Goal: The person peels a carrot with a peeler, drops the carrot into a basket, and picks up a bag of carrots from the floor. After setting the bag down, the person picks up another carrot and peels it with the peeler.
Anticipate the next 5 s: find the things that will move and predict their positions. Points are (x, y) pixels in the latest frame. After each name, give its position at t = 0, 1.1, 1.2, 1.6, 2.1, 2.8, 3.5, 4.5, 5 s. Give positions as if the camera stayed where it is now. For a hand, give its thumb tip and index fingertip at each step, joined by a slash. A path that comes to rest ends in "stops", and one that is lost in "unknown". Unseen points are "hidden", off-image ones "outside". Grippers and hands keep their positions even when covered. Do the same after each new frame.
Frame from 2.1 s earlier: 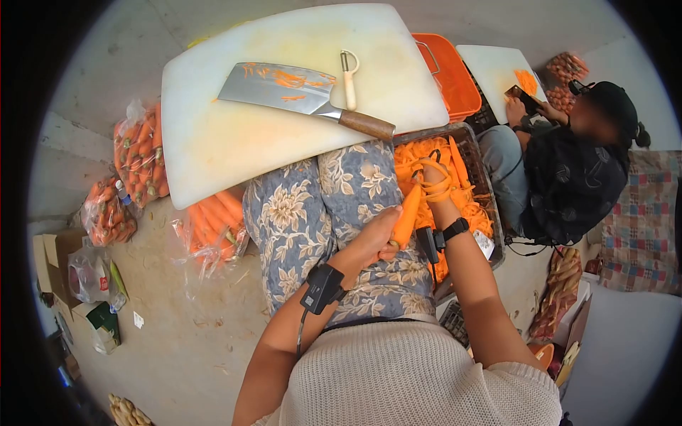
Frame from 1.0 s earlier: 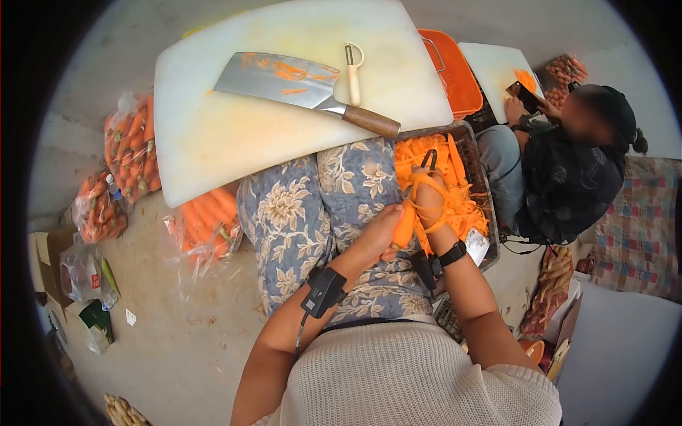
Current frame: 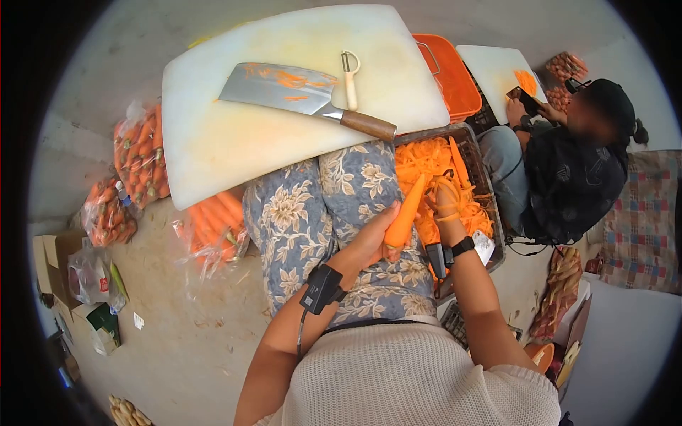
carrot: (405, 216) (405, 217) (406, 216) (409, 218) (404, 211) (404, 222) (411, 217) (397, 229) (403, 221)
dark metal peeler: (440, 181) (421, 168) (423, 167) (431, 166) (434, 183) (427, 170) (437, 174) (413, 185) (420, 171)
right hand: (430, 179)/(427, 182) (420, 162)/(413, 170) (420, 162)/(414, 170) (428, 162)/(423, 165) (427, 181)/(430, 181) (417, 170)/(418, 178) (440, 160)/(434, 160) (401, 186)/(415, 186) (410, 166)/(417, 176)

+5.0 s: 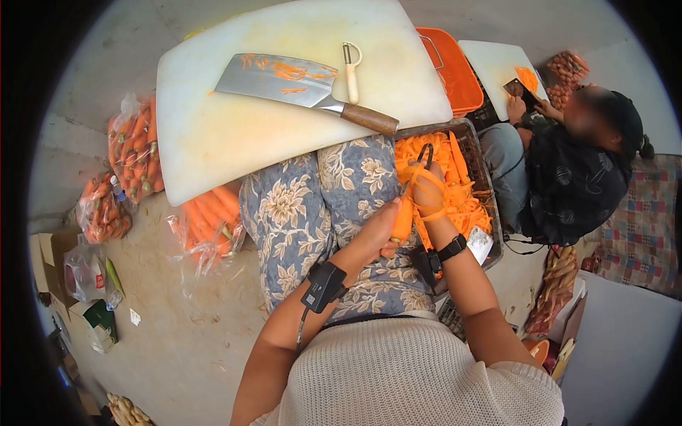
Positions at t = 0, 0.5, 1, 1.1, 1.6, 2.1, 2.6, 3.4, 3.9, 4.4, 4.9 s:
carrot: (404, 217) (405, 214) (408, 210) (401, 208) (394, 223) (400, 213) (408, 216) (395, 228) (405, 215) (415, 218) (405, 203)
dark metal peeler: (421, 166) (428, 158) (443, 170) (438, 174) (412, 173) (423, 156) (431, 167) (412, 179) (427, 160) (428, 179) (440, 180)
right hand: (411, 161)/(418, 171) (413, 154)/(416, 160) (425, 170)/(427, 164) (425, 172)/(430, 165) (400, 173)/(412, 175) (412, 152)/(415, 158) (433, 150)/(425, 151) (400, 180)/(413, 181) (415, 158)/(420, 169) (430, 163)/(430, 170) (431, 177)/(434, 177)

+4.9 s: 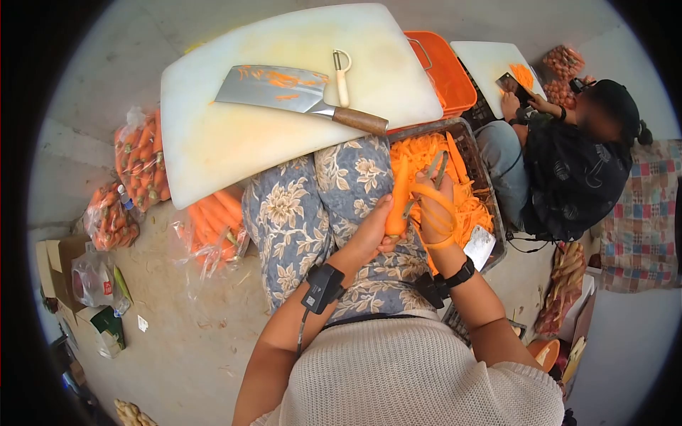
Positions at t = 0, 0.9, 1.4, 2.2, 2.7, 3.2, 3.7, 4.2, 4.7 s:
carrot: (399, 200) (401, 209) (409, 210) (397, 204) (393, 223) (401, 217) (409, 211) (395, 216) (399, 217)
dark metal peeler: (432, 176) (427, 161) (434, 168) (443, 174) (412, 176) (420, 163) (438, 175) (419, 180) (424, 172)
right hand: (422, 173)/(426, 173) (419, 154)/(419, 168) (443, 153)/(438, 161) (436, 168)/(439, 170) (398, 179)/(409, 180) (412, 159)/(416, 170) (441, 156)/(438, 161) (404, 186)/(416, 185) (412, 171)/(421, 175)

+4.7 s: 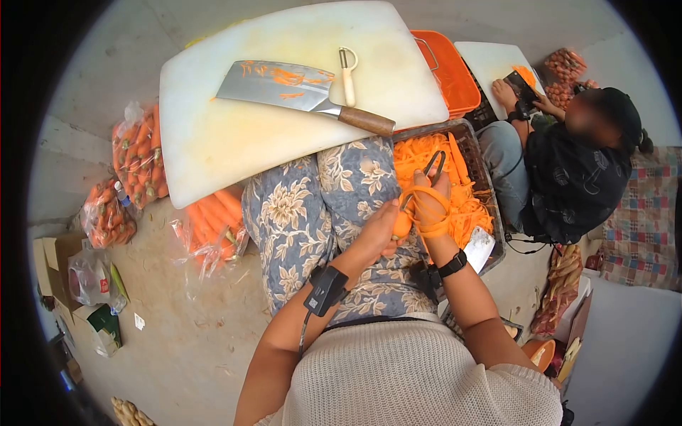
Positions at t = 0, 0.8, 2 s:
right hand: (417, 173)/(425, 177) (427, 160)/(424, 163) (402, 179)/(412, 180)

